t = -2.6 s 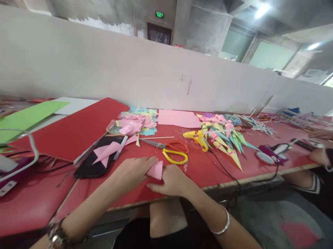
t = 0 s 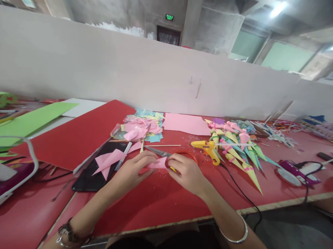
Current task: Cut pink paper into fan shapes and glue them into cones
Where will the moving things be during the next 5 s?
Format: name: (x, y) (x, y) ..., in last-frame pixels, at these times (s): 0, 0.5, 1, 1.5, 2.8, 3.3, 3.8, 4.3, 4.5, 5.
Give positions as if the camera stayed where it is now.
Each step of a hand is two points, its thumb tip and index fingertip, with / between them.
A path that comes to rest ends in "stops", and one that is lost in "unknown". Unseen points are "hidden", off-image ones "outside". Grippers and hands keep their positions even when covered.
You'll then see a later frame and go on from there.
folded pink paper piece: (159, 163) (157, 154) (159, 156) (157, 155) (157, 156) (157, 158) (159, 162) (160, 162) (159, 165) (156, 168)
left hand: (154, 167)/(155, 166) (153, 155)/(158, 154) (156, 160)/(160, 159) (153, 160)/(157, 157) (155, 159)/(147, 170) (156, 161)/(155, 171) (158, 163)/(157, 173) (160, 169)/(161, 172) (155, 171)/(155, 175) (155, 170)/(151, 174)
right hand: (167, 168)/(165, 170) (164, 155)/(160, 157) (162, 159)/(162, 156) (165, 158)/(163, 160) (156, 166)/(156, 162) (157, 167)/(158, 166) (155, 172)/(155, 165) (159, 168)/(158, 163) (160, 167)/(160, 154) (160, 168)/(162, 162)

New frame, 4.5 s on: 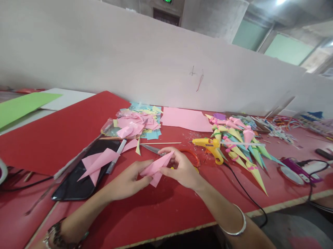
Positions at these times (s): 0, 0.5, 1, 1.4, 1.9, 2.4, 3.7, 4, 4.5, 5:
folded pink paper piece: (157, 168) (154, 172) (151, 175) (151, 172) (156, 166) (155, 163) (138, 137) (133, 125) (118, 113) (126, 124)
scissors with red and yellow handles: (174, 157) (174, 157) (174, 157) (174, 157) (174, 157) (174, 157) (173, 158) (171, 157) (165, 145) (167, 148)
left hand: (153, 175)/(153, 179) (153, 173)/(148, 177) (153, 178)/(153, 176) (155, 175)/(153, 174) (154, 167)/(151, 170) (150, 157)/(139, 172) (142, 146)/(139, 145) (140, 134)/(136, 144) (126, 119)/(128, 136) (140, 129)/(143, 138)
right hand: (159, 171)/(159, 155) (159, 172)/(161, 165) (159, 176)/(157, 176) (156, 174)/(159, 174) (158, 169)/(158, 169) (159, 171)/(161, 173) (177, 165)/(176, 158) (174, 162)/(176, 156) (171, 155)/(172, 153) (165, 158)/(175, 150)

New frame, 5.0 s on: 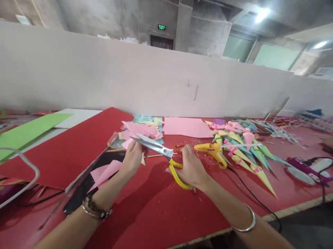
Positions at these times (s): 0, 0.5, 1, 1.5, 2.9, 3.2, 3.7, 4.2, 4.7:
folded pink paper piece: (133, 135) (131, 134) (130, 135) (130, 135) (129, 135) (130, 136) (130, 136) (132, 137) (133, 144)
left hand: (145, 138)/(148, 146) (139, 140)/(140, 149) (140, 140)/(139, 150) (138, 143)/(137, 152) (136, 142)/(135, 152) (136, 142)/(138, 150) (140, 143)/(141, 153) (139, 144)/(138, 154) (143, 145)/(145, 155)

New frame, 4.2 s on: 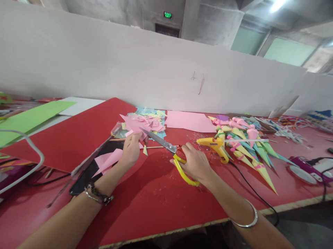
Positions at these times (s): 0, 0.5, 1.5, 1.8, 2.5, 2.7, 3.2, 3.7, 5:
folded pink paper piece: (134, 126) (136, 133) (137, 133) (138, 133) (141, 132) (141, 132) (147, 135) (164, 158) (164, 158)
scissors with red and yellow handles: (175, 151) (176, 150) (175, 149) (175, 150) (174, 151) (175, 149) (175, 148) (172, 150) (170, 157)
left hand: (142, 133)/(140, 144) (146, 135)/(147, 144) (147, 138)/(146, 145) (151, 140)/(152, 147) (149, 140)/(151, 150) (150, 138)/(152, 148) (156, 142)/(150, 157) (145, 130)/(143, 118) (144, 119)/(143, 123)

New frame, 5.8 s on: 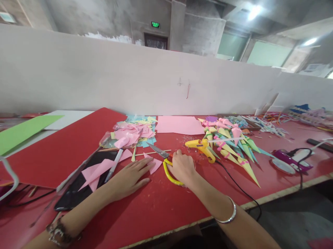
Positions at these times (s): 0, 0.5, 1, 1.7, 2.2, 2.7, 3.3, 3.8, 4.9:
folded pink paper piece: (154, 165) (154, 165) (153, 165) (154, 165) (155, 167) (155, 167) (155, 167) (154, 170) (152, 172)
scissors with red and yellow handles: (168, 157) (167, 157) (168, 157) (167, 157) (167, 157) (167, 157) (167, 157) (168, 157) (187, 175)
left hand: (149, 179)/(156, 165) (149, 178)/(154, 162) (146, 163)/(150, 162) (147, 165)/(148, 165) (147, 167)/(149, 168) (149, 167)/(151, 167) (149, 165)/(148, 169) (147, 168)/(145, 173) (146, 170)/(146, 174)
right hand: (167, 162)/(174, 157) (167, 162)/(175, 158) (167, 163)/(175, 158) (167, 163)/(174, 158) (167, 163)/(175, 158) (167, 163)/(175, 158) (168, 163)/(175, 159) (168, 163)/(175, 159) (191, 182)/(195, 173)

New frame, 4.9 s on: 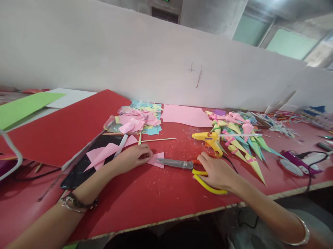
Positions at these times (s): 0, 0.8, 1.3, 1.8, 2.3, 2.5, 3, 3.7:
right hand: (196, 173)/(200, 165) (195, 169)/(196, 161) (196, 167)/(195, 158) (196, 166)/(196, 157) (196, 167)/(196, 158) (195, 169)/(197, 160) (191, 171)/(194, 162) (190, 171)/(194, 162)

